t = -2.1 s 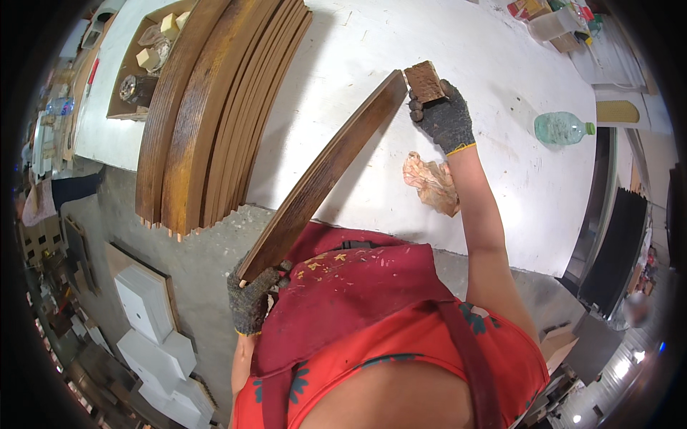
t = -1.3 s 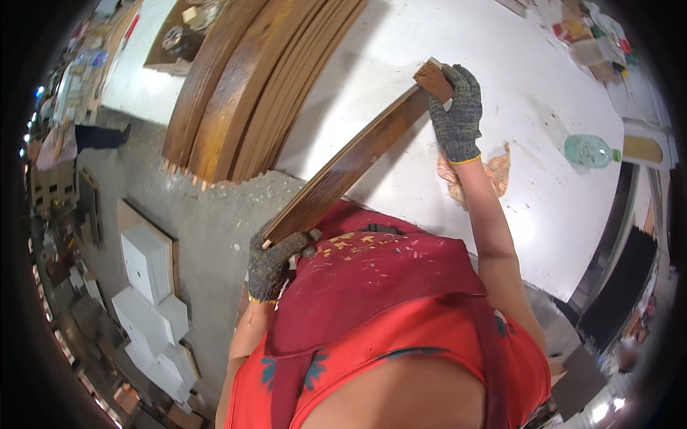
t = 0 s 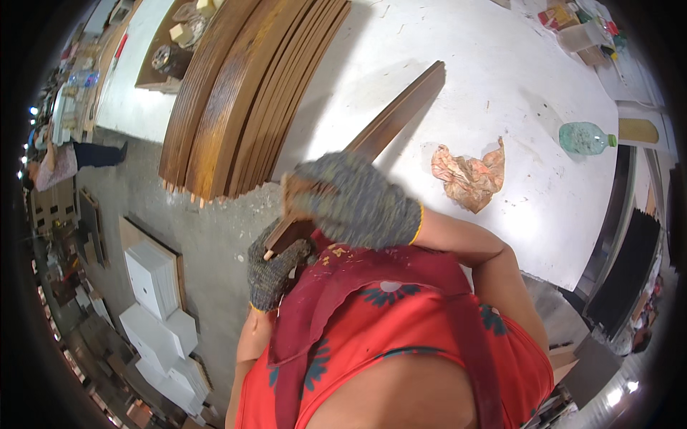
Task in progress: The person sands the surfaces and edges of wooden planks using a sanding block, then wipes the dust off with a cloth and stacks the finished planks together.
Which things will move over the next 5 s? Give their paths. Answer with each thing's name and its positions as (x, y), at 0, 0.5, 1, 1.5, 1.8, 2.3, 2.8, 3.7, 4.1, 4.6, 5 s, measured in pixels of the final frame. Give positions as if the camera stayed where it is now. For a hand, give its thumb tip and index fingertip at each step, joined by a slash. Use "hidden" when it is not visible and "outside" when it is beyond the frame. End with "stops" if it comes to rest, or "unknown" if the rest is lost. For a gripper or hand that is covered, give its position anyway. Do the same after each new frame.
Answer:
curved brown wooden plank: (368, 145) (364, 152) (371, 146) (366, 151) (365, 148) (347, 142) (369, 142) (351, 148) (377, 128) (359, 145) (360, 141)
brown sanding block: (295, 196) (462, 55) (312, 218) (414, 117) (484, 81) (529, 113) stops
crumpled orange cloth: (469, 177) (469, 177) (469, 177) (469, 177) (469, 177) (469, 177) (288, 201) (441, 69) (324, 170) (467, 61) (390, 122)
left hand: (305, 246)/(301, 226) (296, 239)/(290, 217) (284, 233)/(286, 211) (283, 227)/(287, 206) (283, 228)/(284, 207) (287, 224)/(285, 218) (292, 241)/(286, 232) (292, 241)/(299, 234) (303, 232)/(307, 223) (283, 216)/(287, 205) (306, 217)/(315, 205)
right hand: (317, 218)/(297, 205) (472, 55)/(468, 47) (337, 242)/(320, 231) (423, 142)/(408, 113) (483, 82)/(487, 76) (466, 176)/(467, 150) (314, 158)/(270, 202) (439, 66)/(438, 53) (356, 142)/(324, 139) (472, 51)/(480, 43) (412, 113)/(409, 101)

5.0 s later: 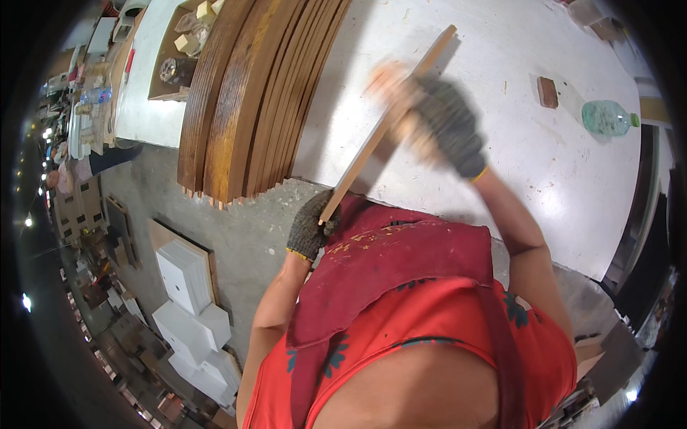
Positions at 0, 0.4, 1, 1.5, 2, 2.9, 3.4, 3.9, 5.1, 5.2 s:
curved brown wooden plank: (379, 131) (398, 103) (379, 136) (384, 147) (280, 97) (262, 71) (276, 72) (300, 74) (256, 56) (257, 55)
crumpled orange cloth: (404, 110) (323, 229) (396, 78) (519, 92) stops
stack of curved wooden planks: (249, 94) (249, 94) (249, 94) (249, 94) (249, 94) (250, 79) (260, 76) (286, 73) (262, 65) (265, 64)
left hand: (328, 209)/(338, 197) (337, 204)/(343, 196) (319, 209)/(332, 211) (325, 230)/(330, 210) (247, 248)/(237, 210) (212, 187)/(188, 184) (200, 190)/(194, 178) (131, 159)/(165, 121) (201, 82)/(214, 97) (200, 92)/(212, 106)
right hand: (426, 100)/(420, 87) (331, 217)/(319, 205) (413, 80)/(405, 74) (473, 95)/(484, 78) outside outside outside outside outside outside

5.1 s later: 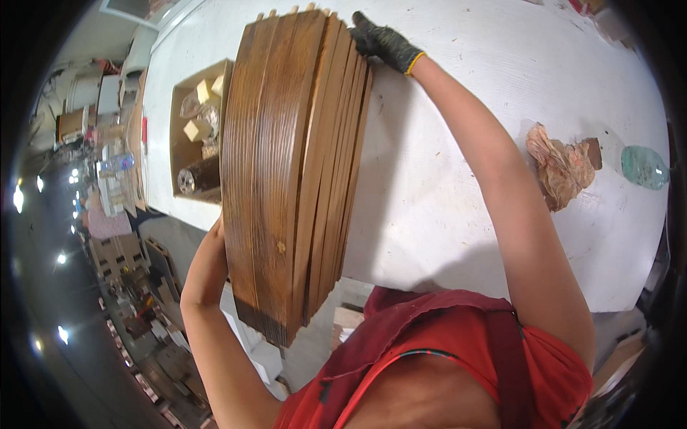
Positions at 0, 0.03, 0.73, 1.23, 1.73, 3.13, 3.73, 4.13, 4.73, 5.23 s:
curved brown wooden plank: (281, 166) (283, 163) (329, 170) (317, 171) (323, 172) (313, 158) (327, 193) (325, 203) (326, 194) (344, 173)
stack of curved wooden planks: (290, 169) (293, 167) (314, 176) (305, 179) (307, 180) (300, 164) (304, 196) (299, 210) (296, 207) (314, 184)
left hand: (230, 217)/(247, 215) (233, 225)/(248, 223) (316, 276)/(322, 272) (315, 272)/(321, 268) (317, 271)/(323, 267) (258, 224)/(272, 217) (267, 273)/(280, 264) (276, 290)/(285, 284) (228, 233)/(264, 216) (261, 224)/(268, 205)
right hand: (351, 20)/(340, 31) (359, 17)/(342, 32) (367, 40)/(362, 35) (363, 36)/(354, 34) (362, 31)/(352, 27) (366, 114)/(374, 95) (342, 201)/(352, 172) (331, 257)/(340, 229) (334, 250)/(335, 210) (340, 248)/(336, 207)

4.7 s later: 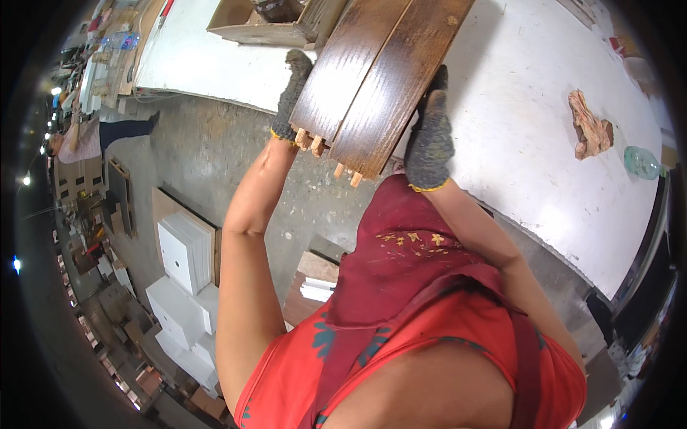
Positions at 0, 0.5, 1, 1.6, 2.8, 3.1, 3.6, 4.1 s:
curved brown wooden plank: (408, 64) (429, 55) (434, 40) (424, 47) (429, 25) (420, 16) (409, 8) (404, 4)
stack of curved wooden planks: (381, 59) (401, 50) (412, 34) (407, 38) (415, 20) (407, 13) stops
left hand: (285, 59)/(334, 59) (312, 79)/(324, 66) (294, 155)/(322, 130) (286, 175)/(298, 153) outside outside outside outside
right hand: (444, 90)/(429, 71) (453, 88)/(434, 67) (541, 14)/(515, 1) outside outside outside outside outside

